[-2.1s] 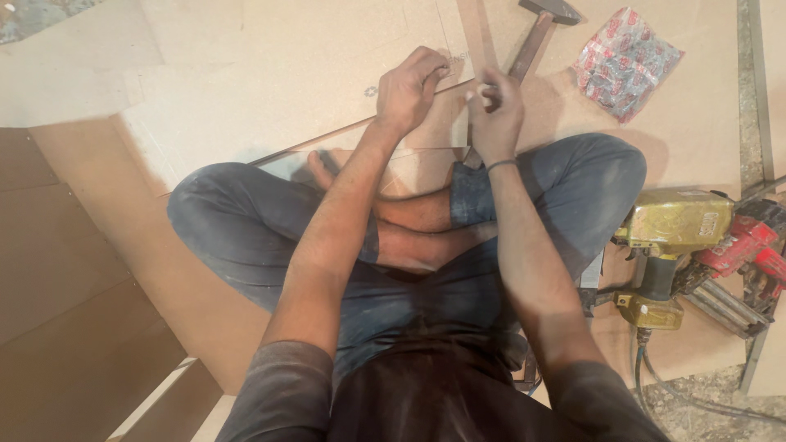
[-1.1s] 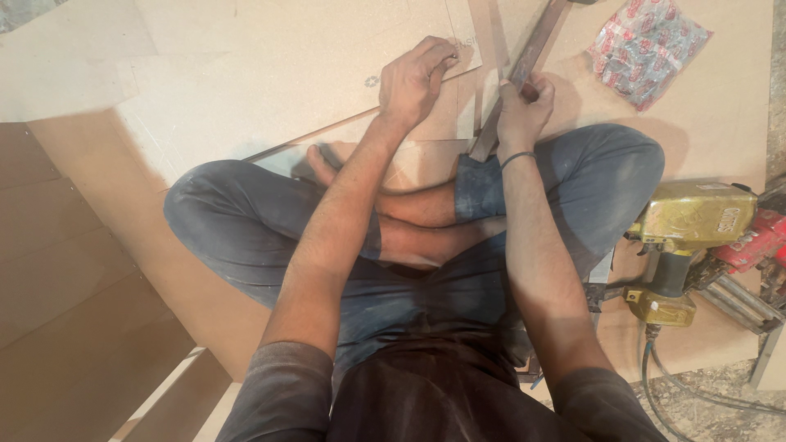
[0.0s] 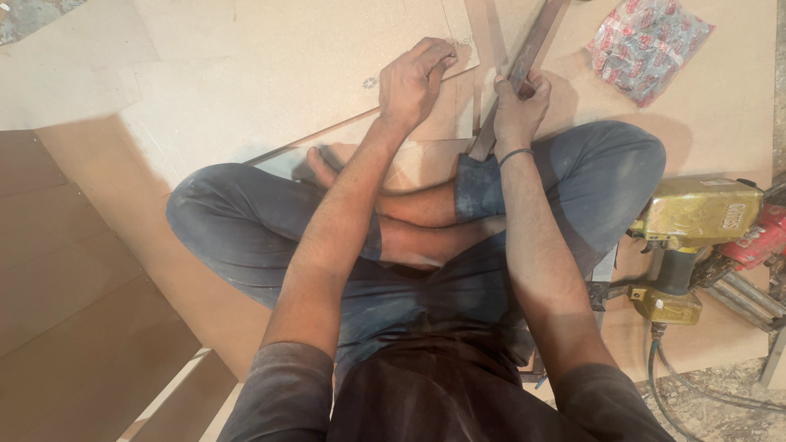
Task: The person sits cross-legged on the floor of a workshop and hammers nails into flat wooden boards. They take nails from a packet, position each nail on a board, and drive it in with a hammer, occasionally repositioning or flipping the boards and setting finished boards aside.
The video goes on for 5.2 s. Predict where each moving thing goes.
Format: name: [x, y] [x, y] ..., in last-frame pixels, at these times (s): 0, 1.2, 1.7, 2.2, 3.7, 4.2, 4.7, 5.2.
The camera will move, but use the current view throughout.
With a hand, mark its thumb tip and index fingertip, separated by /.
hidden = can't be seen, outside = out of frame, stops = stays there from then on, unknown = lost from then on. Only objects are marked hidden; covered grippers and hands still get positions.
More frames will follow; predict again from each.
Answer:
hammer with wooden handle: [524, 61] [506, 121] [494, 121] [494, 115] [502, 76] [486, 106] [482, 109] [501, 128]
left hand: [449, 59]/[451, 55] [451, 65]/[459, 58] [455, 62]/[462, 51] [453, 61]/[463, 51] [417, 51]/[415, 50] [419, 50]/[416, 50] [418, 50]/[416, 49] [399, 36]/[407, 45]
right hand: [501, 80]/[526, 73] [493, 167]/[504, 144] [486, 166]/[507, 133] [488, 166]/[508, 131] [502, 150]/[522, 107] [500, 154]/[512, 117] [490, 157]/[503, 123] [496, 168]/[506, 150]

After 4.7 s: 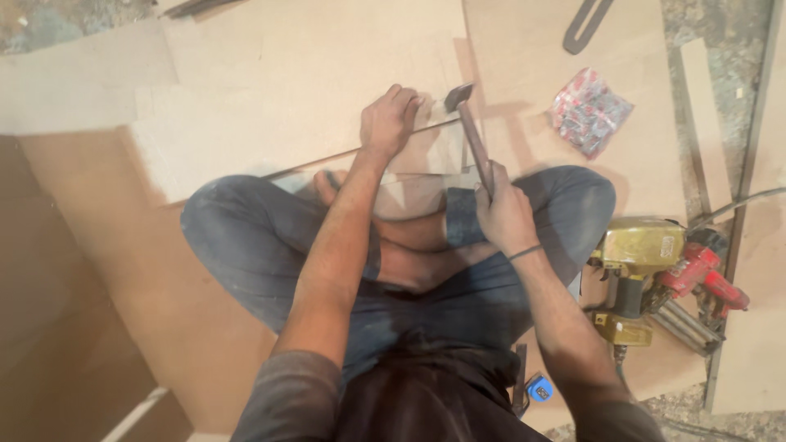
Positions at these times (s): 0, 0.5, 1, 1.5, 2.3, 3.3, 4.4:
hammer with wooden handle: [475, 145] [490, 161] [499, 176] [519, 161] [496, 115] [512, 141] [495, 146]
handful of small nails: hidden hidden [419, 128] [425, 150] [443, 158] hidden hidden
left hand: [419, 98]/[416, 98] [401, 87]/[406, 96] [410, 106]/[426, 101] [421, 125]/[443, 101] [432, 134]/[451, 132] [434, 90]/[435, 88] [447, 100]/[450, 98]
right hand: [479, 186]/[490, 159] [484, 197]/[492, 182] [479, 199]/[483, 198] [467, 197]/[491, 178] [465, 170]/[485, 150] [480, 155]/[492, 150] [466, 159]/[477, 153]

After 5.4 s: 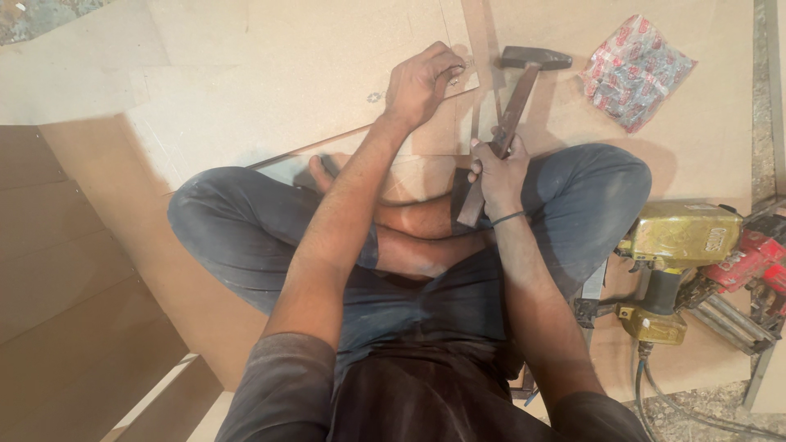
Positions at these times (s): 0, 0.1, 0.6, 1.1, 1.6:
hammer with wooden handle: [510, 119] [510, 119] [509, 116] [519, 121] [491, 124]
right hand: [473, 140]/[489, 130] [474, 139]/[490, 130] [471, 145]/[488, 131] [486, 158]/[499, 145] [486, 168]/[503, 139]

